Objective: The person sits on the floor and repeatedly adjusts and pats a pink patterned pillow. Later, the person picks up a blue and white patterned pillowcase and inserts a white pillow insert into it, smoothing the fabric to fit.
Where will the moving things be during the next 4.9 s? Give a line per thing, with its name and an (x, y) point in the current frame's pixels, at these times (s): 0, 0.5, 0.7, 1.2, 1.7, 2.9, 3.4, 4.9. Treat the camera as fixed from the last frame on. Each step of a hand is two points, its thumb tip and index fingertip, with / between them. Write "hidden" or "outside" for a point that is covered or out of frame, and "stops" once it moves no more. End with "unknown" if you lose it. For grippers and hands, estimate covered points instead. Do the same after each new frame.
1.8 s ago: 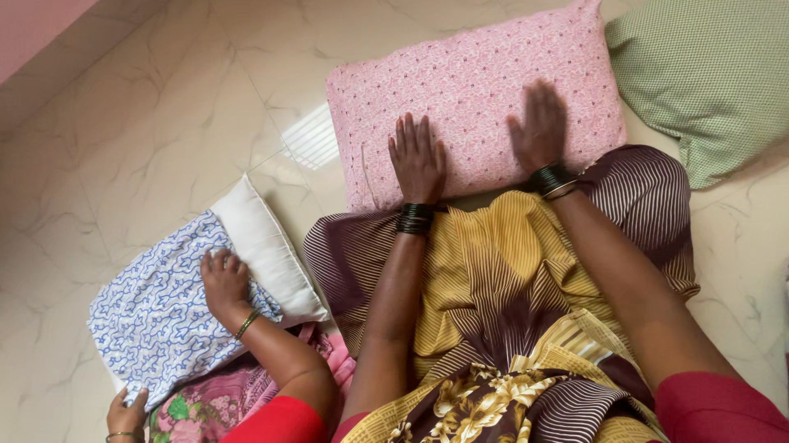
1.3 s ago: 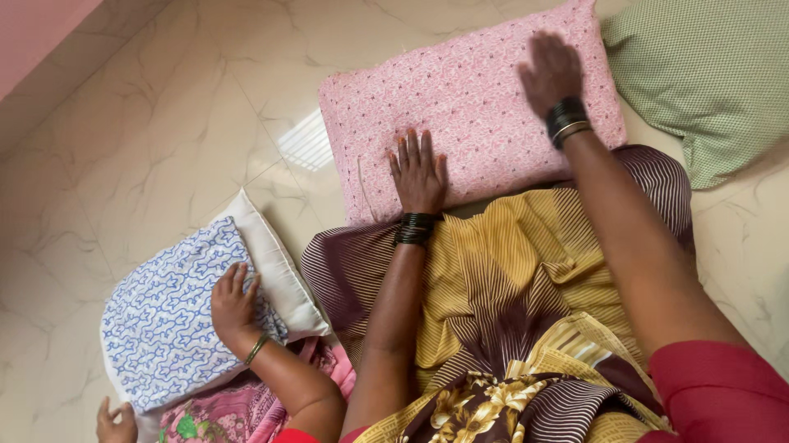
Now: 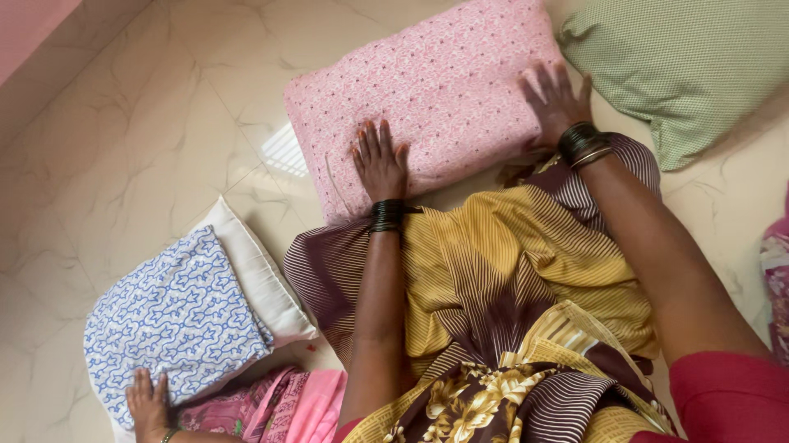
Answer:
pink patterned pillow: (422, 101) (420, 103) (421, 103) (417, 84) (397, 91) (416, 85) (431, 85) (436, 130)
left hand: (404, 145)/(381, 121) (440, 160)/(424, 132) (442, 179)/(426, 132) (395, 153)/(359, 147) (361, 152)/(334, 144) (390, 164)/(367, 133) (404, 191)/(389, 138) (397, 149)/(381, 128)
right hand: (521, 154)/(521, 77) (530, 137)/(556, 62) (533, 138)/(559, 73) (511, 158)/(523, 145) (399, 209)/(402, 204) (434, 189)/(439, 189) (496, 110)/(509, 97) (485, 101)/(482, 82)

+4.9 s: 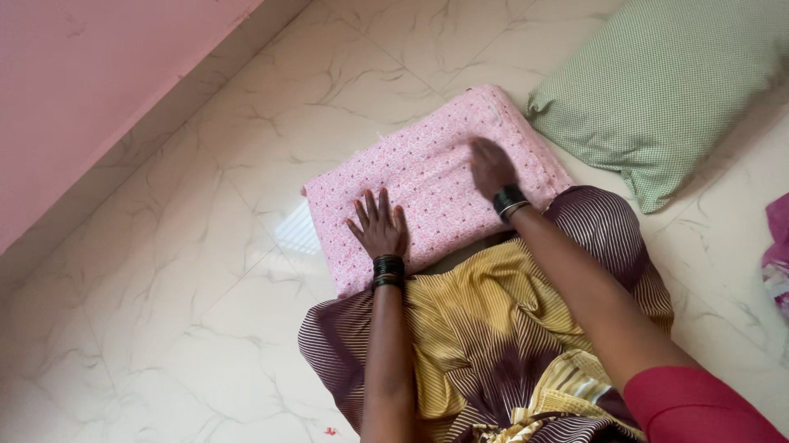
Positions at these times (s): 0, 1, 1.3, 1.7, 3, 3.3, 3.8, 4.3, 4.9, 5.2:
pink patterned pillow: (432, 187) (434, 179) (434, 179) (434, 179) (425, 183) (429, 180) (425, 185) (433, 184) (455, 164) (458, 159)
left hand: (397, 207)/(381, 189) (401, 205)/(384, 188) (402, 204)/(385, 187) (402, 209)/(385, 188) outside outside (524, 380)/(584, 347) (342, 226)/(332, 228) (388, 251)/(352, 225) (385, 247)/(353, 217)
right hand: (474, 157)/(469, 141) (431, 144)/(430, 131) (443, 130)/(446, 114) (400, 219)/(396, 194) (517, 153)/(536, 153) (521, 151)/(539, 153) (515, 154)/(533, 157) (519, 153)/(535, 154) (452, 229)/(442, 182) (457, 205)/(444, 164)

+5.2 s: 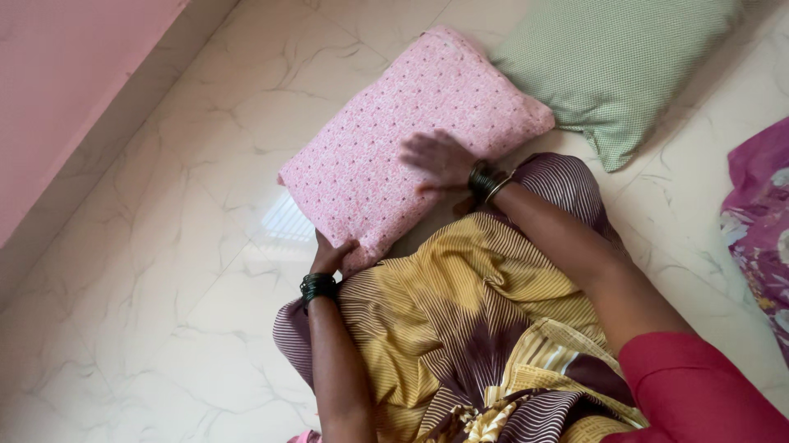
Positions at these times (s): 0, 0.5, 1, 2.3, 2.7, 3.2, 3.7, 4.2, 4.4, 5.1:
pink patterned pillow: (411, 148) (413, 142) (412, 140) (416, 128) (420, 119) (338, 86) (384, 158) (382, 174) stops
green checked pillow: (614, 55) (633, 40) (665, 38) (561, 102) stops
left hand: (356, 243)/(322, 218) (359, 237)/(329, 214) (358, 236)/(331, 214) (372, 231)/(346, 206) (374, 239)/(369, 218) (371, 229)/(366, 217) (354, 218)/(353, 204) (363, 207)/(343, 188) (362, 206)/(342, 188) (360, 203)/(333, 186)
right hand: (417, 193)/(399, 154) (599, 110)/(599, 70) (638, 99)/(654, 73) (469, 118)/(474, 124) (445, 123)/(449, 110) (392, 106)/(358, 90) (410, 219)/(413, 221) (391, 235)/(395, 227) (385, 207)/(379, 184) (456, 121)/(464, 99)

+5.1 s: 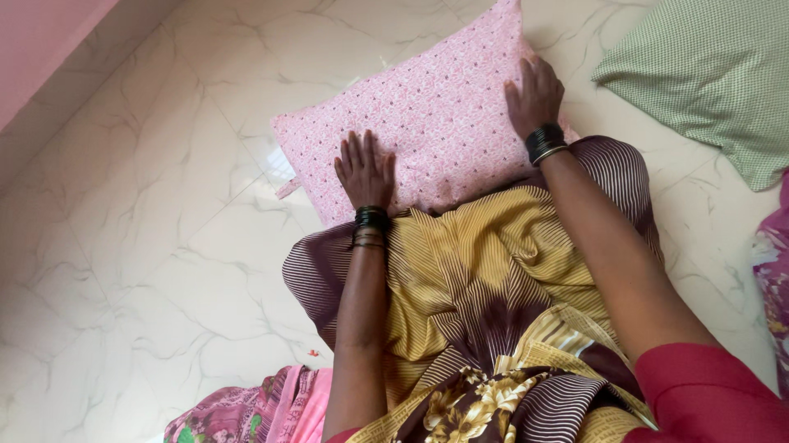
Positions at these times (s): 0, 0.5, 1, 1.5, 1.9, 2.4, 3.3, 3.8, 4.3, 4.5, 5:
pink patterned pillow: (422, 123) (422, 123) (411, 124) (418, 114) (415, 105) (405, 96) (432, 115) (405, 79) (411, 78) (412, 74) (434, 92)
left hand: (391, 154)/(366, 130) (408, 160)/(395, 133) (381, 152)/(361, 133) (427, 173)/(407, 138) (377, 183)/(362, 129) (354, 187)/(307, 156) (258, 125)/(233, 129) (351, 156)/(328, 145) (403, 155)/(396, 135) (390, 148)/(383, 129) (392, 161)/(392, 158)
right hand: (509, 84)/(524, 60) (442, 139)/(446, 108) (515, 86)/(537, 79) (464, 126)/(480, 84) (477, 155)/(473, 92) (508, 135)/(544, 74) outside (494, 117)/(495, 76) (499, 101)/(497, 99) (495, 105)/(498, 103) (508, 142)/(515, 135)

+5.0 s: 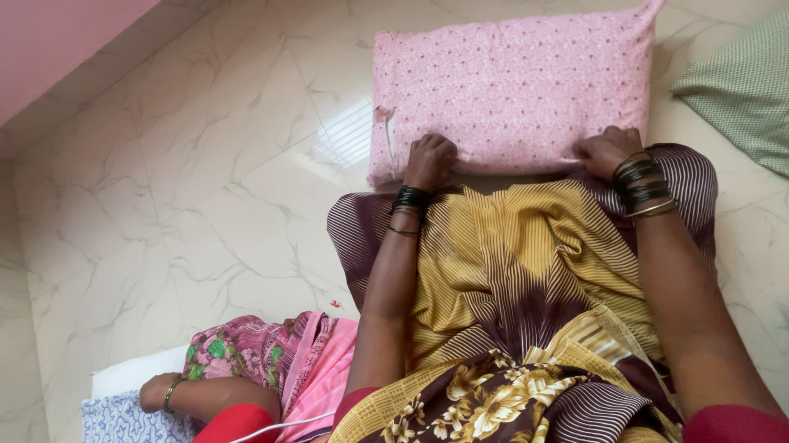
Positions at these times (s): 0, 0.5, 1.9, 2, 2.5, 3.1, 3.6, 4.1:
left hand: (451, 156)/(452, 153) (367, 113)/(352, 103) (395, 181)/(389, 178) (392, 182)/(385, 178) (397, 147)/(397, 125) (394, 136)/(396, 134) (405, 144)/(396, 122) (405, 141)/(394, 122)
right hand: (573, 163)/(582, 157) (527, 108)/(535, 93) (538, 113)/(542, 100) stops

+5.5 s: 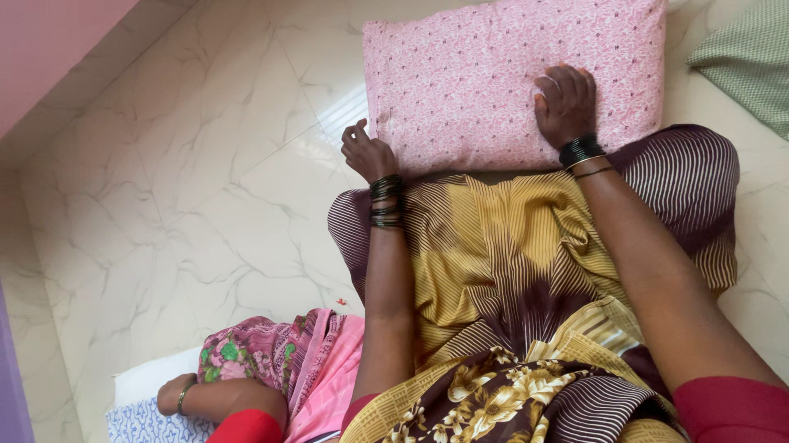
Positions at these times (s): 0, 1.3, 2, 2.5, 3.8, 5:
left hand: (372, 143)/(363, 123) (390, 142)/(394, 146) (413, 183)/(393, 182) (388, 112)/(363, 91) (430, 189)/(412, 179) (442, 113)/(425, 87)
right hand: (540, 99)/(541, 85) (579, 80)/(585, 62) (578, 80)/(585, 62) (578, 82)/(587, 63) (585, 81)/(591, 60) (588, 81)/(598, 59)

